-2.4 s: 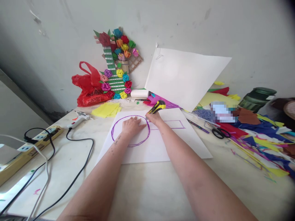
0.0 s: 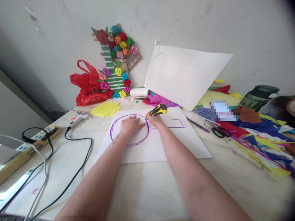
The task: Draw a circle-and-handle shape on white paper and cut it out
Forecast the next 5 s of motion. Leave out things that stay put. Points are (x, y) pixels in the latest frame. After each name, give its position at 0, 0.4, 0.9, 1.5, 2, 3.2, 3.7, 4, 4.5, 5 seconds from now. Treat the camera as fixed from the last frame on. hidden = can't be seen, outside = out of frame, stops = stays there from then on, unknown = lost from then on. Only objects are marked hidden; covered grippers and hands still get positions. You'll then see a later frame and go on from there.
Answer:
yellow and black utility knife: (158, 110) (158, 110) (157, 109) (158, 109) (158, 108) (158, 107) (156, 107) (155, 108) (150, 103) (147, 103)

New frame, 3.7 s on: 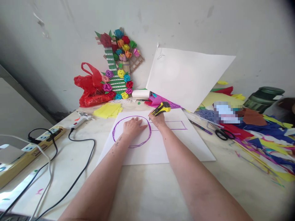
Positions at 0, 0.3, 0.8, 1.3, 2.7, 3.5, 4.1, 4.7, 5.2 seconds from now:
yellow and black utility knife: (158, 109) (157, 109) (152, 104) (149, 105) stops

